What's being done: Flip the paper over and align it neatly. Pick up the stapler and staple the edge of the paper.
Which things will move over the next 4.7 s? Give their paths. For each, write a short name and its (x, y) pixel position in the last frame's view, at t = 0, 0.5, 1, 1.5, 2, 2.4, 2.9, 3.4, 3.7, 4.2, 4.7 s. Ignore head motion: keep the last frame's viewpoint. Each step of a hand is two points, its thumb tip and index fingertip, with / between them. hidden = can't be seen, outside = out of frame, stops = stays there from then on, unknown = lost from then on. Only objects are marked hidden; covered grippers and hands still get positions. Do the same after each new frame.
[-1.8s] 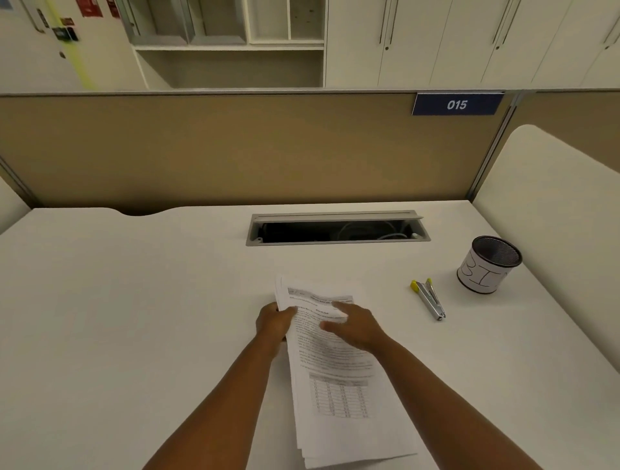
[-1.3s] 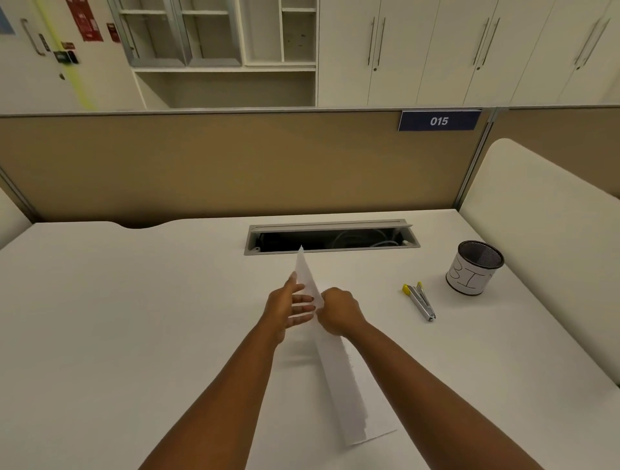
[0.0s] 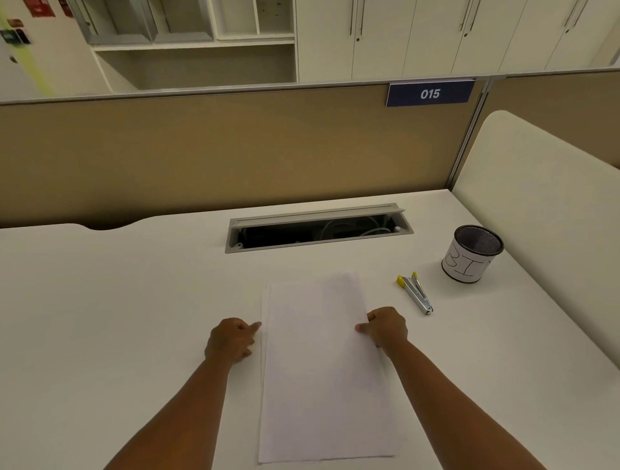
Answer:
stack of printed white paper: (322, 363) (325, 353) (325, 353) (325, 353) (325, 353) (325, 353) (329, 358) (349, 348) (343, 349) stops
silver stapler with yellow tips: (416, 293) (416, 293) (410, 287) (380, 276) (360, 280) (348, 285) (355, 300) (340, 301) (332, 301) stops
left hand: (259, 325)/(252, 337) (338, 309)/(328, 281) (338, 308)/(335, 283) (339, 304)/(334, 286) (344, 279)/(344, 274) (344, 281)/(342, 272) (333, 319)/(319, 286) (345, 320)/(316, 288) stops
right hand: (355, 327)/(364, 325) (387, 301)/(393, 298) (412, 294)/(420, 289) (373, 275)/(373, 274) (349, 281)/(356, 272) (342, 287)/(342, 275) (349, 286)/(345, 287) (333, 293)/(333, 286) (327, 295)/(327, 282) stops

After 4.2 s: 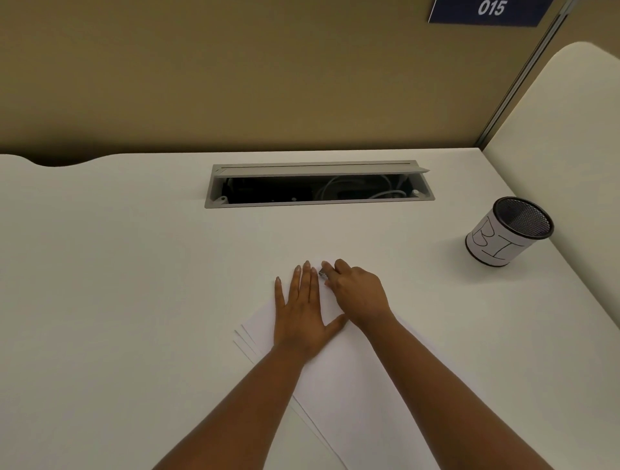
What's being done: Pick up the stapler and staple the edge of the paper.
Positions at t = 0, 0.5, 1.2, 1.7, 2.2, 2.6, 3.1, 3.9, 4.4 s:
silver stapler with yellow tips: (329, 277) (331, 274) (334, 275) (333, 276) (332, 277) (333, 274) (349, 287) (332, 280) (331, 274)
right hand: (329, 274)/(323, 254) (331, 271)/(328, 254) (333, 270)/(330, 253) (331, 273)/(324, 257) (329, 274)/(324, 256) (329, 265)/(334, 269) (339, 267)/(335, 271) (331, 276)/(331, 266) (330, 269)/(329, 260)

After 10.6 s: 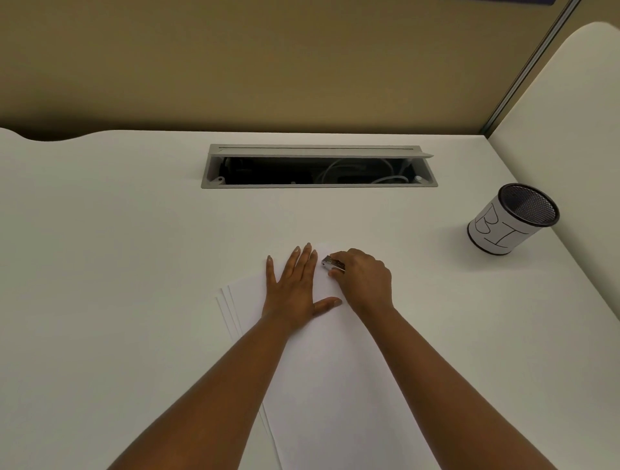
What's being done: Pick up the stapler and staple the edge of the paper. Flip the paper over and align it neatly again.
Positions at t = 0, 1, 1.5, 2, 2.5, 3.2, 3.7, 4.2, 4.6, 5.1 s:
stack of printed white paper: (326, 363) (326, 363) (326, 363) (326, 363) (326, 363) (326, 363) (326, 363) (324, 375) (323, 376) (273, 346)
silver stapler with yellow tips: (336, 265) (331, 262) (343, 257) (344, 258) (334, 259) (357, 265) (398, 253) (408, 266) stops
left hand: (341, 294)/(313, 245) (337, 297)/(313, 247) (339, 295)/(314, 245) (340, 295)/(321, 249) (341, 298)/(313, 245) (338, 294)/(310, 247) (343, 305)/(315, 246) (324, 297)/(313, 277) (340, 281)/(313, 276) (301, 272)/(302, 270)
right hand: (332, 263)/(332, 252) (329, 259)/(330, 255) (332, 253)/(333, 246) (335, 254)/(339, 246) (328, 256)/(329, 250) (351, 242)/(348, 244) (403, 269)/(395, 239) (345, 299)/(361, 303) (342, 303)/(358, 278) (348, 249)/(356, 214)

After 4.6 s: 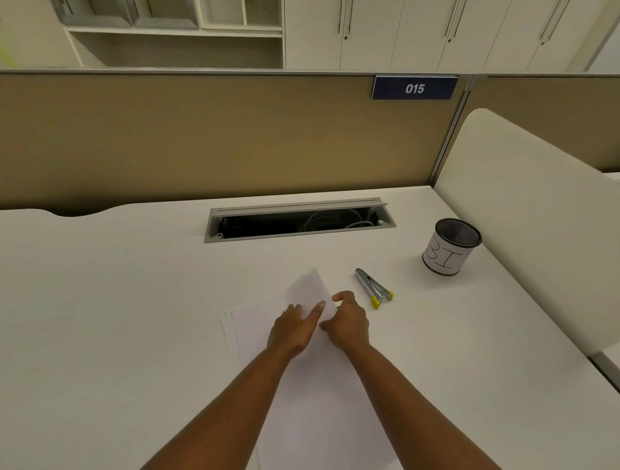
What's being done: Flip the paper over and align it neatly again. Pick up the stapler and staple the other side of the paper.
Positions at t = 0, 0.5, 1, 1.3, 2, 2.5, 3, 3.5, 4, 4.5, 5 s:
stack of printed white paper: (312, 383) (268, 355) (234, 302) (247, 310) (249, 330) stops
silver stapler with yellow tips: (373, 288) (373, 288) (373, 288) (373, 288) (373, 288) (367, 283) (351, 290) (336, 294) (329, 291) stops
left hand: (319, 301)/(299, 303) (287, 294)/(288, 294) (259, 237)/(253, 220) (296, 259)/(293, 234) (315, 305)/(316, 283) (317, 311)/(318, 288) (320, 311)/(313, 283) (326, 312)/(308, 282) (326, 314)/(313, 282) stops
right hand: (323, 320)/(334, 300) (321, 272)/(325, 247) (309, 257)/(307, 261) (311, 278)/(309, 281) (328, 297)/(328, 314) (367, 290)/(368, 291) (354, 284)/(336, 281) (328, 292)/(325, 285) (322, 291)/(316, 283) (321, 290)/(320, 286) (322, 287)/(326, 297)

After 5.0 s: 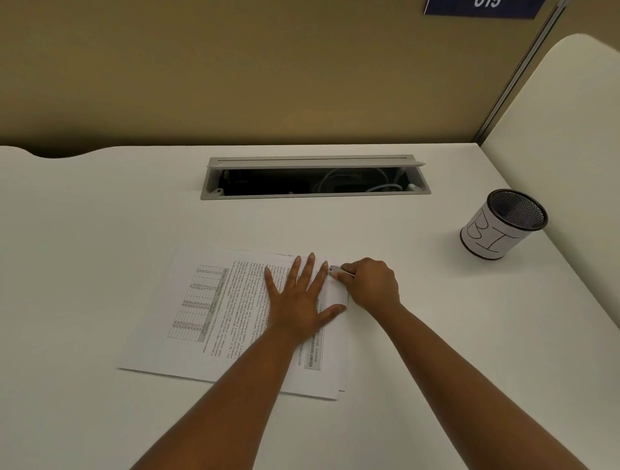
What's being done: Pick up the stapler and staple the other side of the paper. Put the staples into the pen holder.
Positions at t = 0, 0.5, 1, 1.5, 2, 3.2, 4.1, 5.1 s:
silver stapler with yellow tips: (344, 272) (358, 266) (370, 259) (381, 263) stops
tiny metal staple: hidden (330, 275) (330, 275) hidden hidden (410, 255) (492, 222) (521, 209)
left hand: (343, 303)/(323, 258) (342, 303)/(323, 258) (342, 302)/(322, 256) (344, 308)/(316, 256) (344, 308)/(316, 255) (349, 311)/(322, 263) (436, 272)/(428, 245) (436, 265)/(435, 239)
right hand: (336, 266)/(340, 276) (346, 258)/(347, 269) (381, 267)/(369, 246) (333, 265)/(337, 270) (337, 267)/(335, 261) (414, 260)/(404, 257) (491, 223)/(484, 223) (521, 211)/(517, 208)

